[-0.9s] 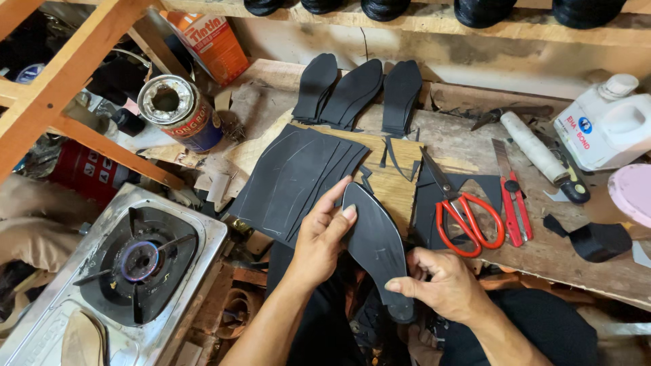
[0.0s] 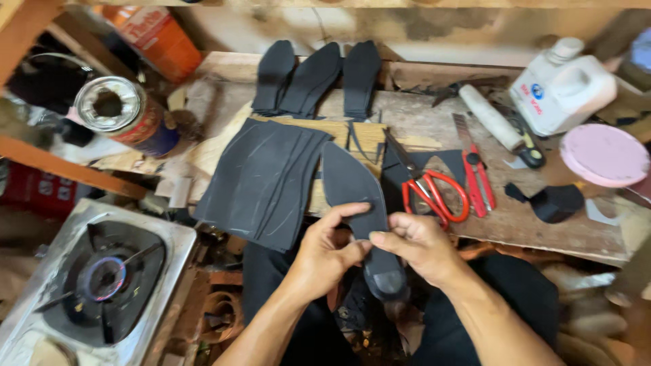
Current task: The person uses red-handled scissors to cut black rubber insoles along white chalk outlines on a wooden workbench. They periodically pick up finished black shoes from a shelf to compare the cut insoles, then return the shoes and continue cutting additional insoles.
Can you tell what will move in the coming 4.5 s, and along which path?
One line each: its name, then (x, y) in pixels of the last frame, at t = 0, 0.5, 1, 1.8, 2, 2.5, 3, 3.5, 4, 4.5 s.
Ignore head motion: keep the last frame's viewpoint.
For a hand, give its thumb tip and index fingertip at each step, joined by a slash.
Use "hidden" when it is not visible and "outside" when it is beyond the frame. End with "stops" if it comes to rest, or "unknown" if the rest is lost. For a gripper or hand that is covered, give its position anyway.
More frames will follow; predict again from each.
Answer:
black shoe with pointed sole: (361, 216) (331, 173) (330, 173) (362, 170) (367, 165) (367, 159) (365, 156) (361, 157) (363, 159) (343, 159)
black heel block: (557, 203) (557, 203) (548, 194) (389, 220) (389, 219) (388, 219) (386, 220) (382, 221) (380, 223) (364, 218)
left hand: (369, 246)/(369, 208) (342, 199)/(341, 172) (341, 200)/(340, 172) (371, 200)/(374, 166) (372, 197)/(379, 160) (371, 192)/(380, 153) (369, 192)/(377, 153) (366, 193)/(375, 153) (363, 196)/(374, 154) (346, 191)/(349, 151)
right hand: (377, 236)/(374, 233) (554, 213)/(539, 173) (551, 221)/(541, 181) (408, 245)/(394, 211) (407, 242)/(389, 209) (408, 243)/(388, 209) (408, 246)/(383, 211) (405, 247)/(379, 211) (404, 251)/(374, 213) (404, 243)/(399, 195)

